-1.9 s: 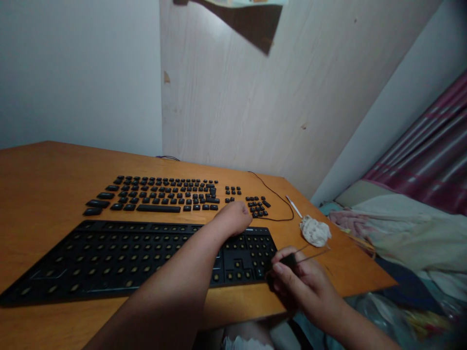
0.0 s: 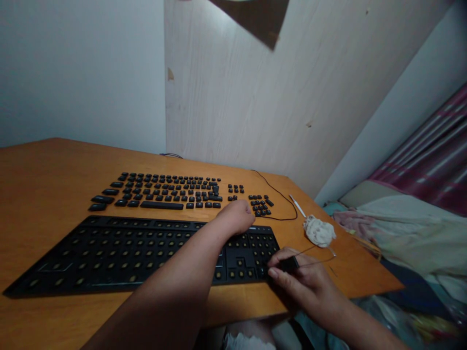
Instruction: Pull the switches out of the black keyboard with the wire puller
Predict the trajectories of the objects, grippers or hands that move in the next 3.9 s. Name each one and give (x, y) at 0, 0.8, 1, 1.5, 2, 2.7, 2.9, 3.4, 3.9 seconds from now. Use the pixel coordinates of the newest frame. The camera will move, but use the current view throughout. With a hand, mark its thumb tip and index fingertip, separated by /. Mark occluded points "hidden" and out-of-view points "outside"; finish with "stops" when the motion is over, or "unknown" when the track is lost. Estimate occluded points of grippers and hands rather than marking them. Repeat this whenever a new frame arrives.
wire keycap puller with black handle: (290, 263) (277, 209) (277, 209) (276, 211) (270, 225) (274, 223) (283, 215) (309, 239) (297, 250)
wide black keycap: (269, 272) (264, 216) (263, 216) (260, 214) (261, 217) stops
left hand: (249, 219)/(249, 220) (248, 219)/(249, 220) (248, 219)/(250, 221) (257, 216)/(256, 216) (260, 221)/(254, 212) (250, 215)/(250, 215) (249, 216)/(250, 217) stops
right hand: (275, 271)/(273, 272) (265, 212)/(267, 215) (264, 213)/(266, 214) (266, 212)/(263, 214) (265, 223)/(260, 217) (267, 222)/(264, 217) (274, 213)/(270, 210) (297, 246)/(291, 242) (285, 259)/(286, 265)

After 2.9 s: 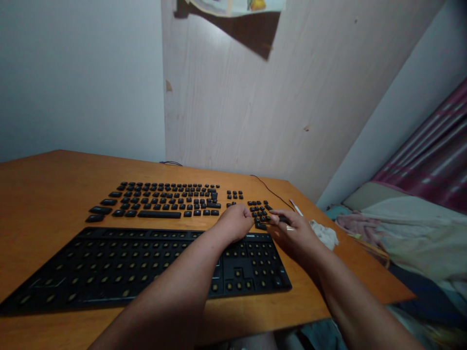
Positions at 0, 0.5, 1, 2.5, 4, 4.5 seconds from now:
wire keycap puller with black handle: (283, 221) (309, 246) (297, 258) (313, 223) (275, 229) (285, 225)
small black keycap: (277, 282) (277, 282) (279, 282) (286, 233) (259, 222) (272, 221)
left hand: (249, 222)/(250, 223) (249, 225)/(251, 227) (250, 226)/(251, 227) (262, 226)/(267, 221) (263, 224)/(261, 211) (256, 214)/(252, 204)
right hand: (274, 219)/(270, 215) (297, 255)/(291, 250) (284, 269)/(286, 275) (294, 222)/(296, 232) (263, 230)/(257, 224) (276, 225)/(271, 219)

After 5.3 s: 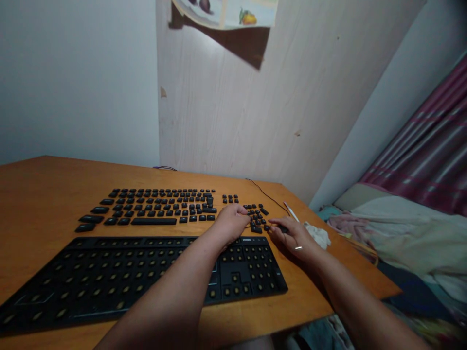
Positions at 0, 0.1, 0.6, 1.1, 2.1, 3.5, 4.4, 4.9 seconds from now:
wire keycap puller with black handle: (285, 230) (288, 231) (309, 260) (302, 266) (304, 267) (291, 235) (275, 230) (283, 226)
long black keycap: hidden hidden (280, 279) (282, 279) (282, 277) (276, 227) (261, 224) (275, 225)
left hand: (248, 222)/(249, 217) (248, 223)/(250, 220) (249, 227)/(252, 226) (249, 228)/(252, 227) (249, 232)/(252, 232) (260, 230)/(259, 222) (256, 224)/(254, 215) (249, 214)/(247, 211)
right hand: (274, 229)/(269, 223) (278, 231)/(272, 227) (289, 258)/(289, 269) (285, 275)/(285, 277) (286, 265)/(291, 277) (279, 228)/(277, 225) (263, 227)/(264, 225) (274, 225)/(279, 229)

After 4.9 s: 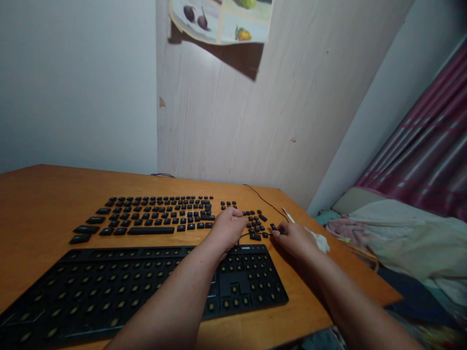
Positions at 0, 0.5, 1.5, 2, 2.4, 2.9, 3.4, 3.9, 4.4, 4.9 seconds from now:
wire keycap puller with black handle: (282, 232) (281, 233) (287, 238) (284, 241) (284, 240) (275, 238) (278, 237) (269, 238) (274, 236) (270, 232)
left hand: (248, 221)/(245, 218) (247, 225)/(246, 226) (245, 226)/(245, 227) (245, 223)/(243, 224) (243, 223)/(242, 224) (242, 224)/(241, 225) (242, 225)/(241, 225) (242, 226)/(241, 226) (240, 227)/(241, 227) (240, 234)/(245, 236)
right hand: (273, 231)/(278, 235) (272, 232)/(275, 235) (279, 238)/(284, 242) (275, 243)/(280, 246) (274, 239)/(278, 241) (269, 238)/(265, 237) (271, 238)/(267, 235) (262, 240)/(259, 237) (267, 237)/(261, 233) (268, 234)/(260, 230)

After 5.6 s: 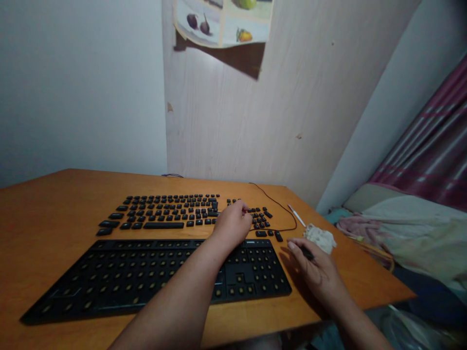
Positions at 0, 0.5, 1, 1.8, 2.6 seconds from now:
wire keycap puller with black handle: (306, 252) (306, 257) (305, 256) (303, 255) (280, 280)
left hand: (246, 215)/(249, 212) (253, 202)/(256, 199) (253, 190)/(254, 185) (287, 280)/(282, 276) (285, 336)/(283, 319)
right hand: (292, 248)/(287, 245) (291, 254)/(288, 250) (291, 253)/(286, 248) (295, 255)/(294, 241) (290, 292)/(280, 251)

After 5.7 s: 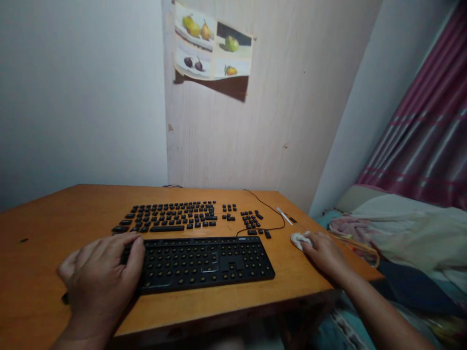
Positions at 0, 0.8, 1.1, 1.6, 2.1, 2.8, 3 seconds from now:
crumpled white wipe: (300, 240) (290, 254) (277, 243) (250, 238) (226, 240) (185, 243) (168, 245)
right hand: (305, 242)/(305, 240) (293, 265)/(290, 255) (278, 247)/(274, 245) (251, 241)/(251, 240) (226, 242)/(226, 242) (185, 244)/(187, 245) (171, 245)/(173, 246)

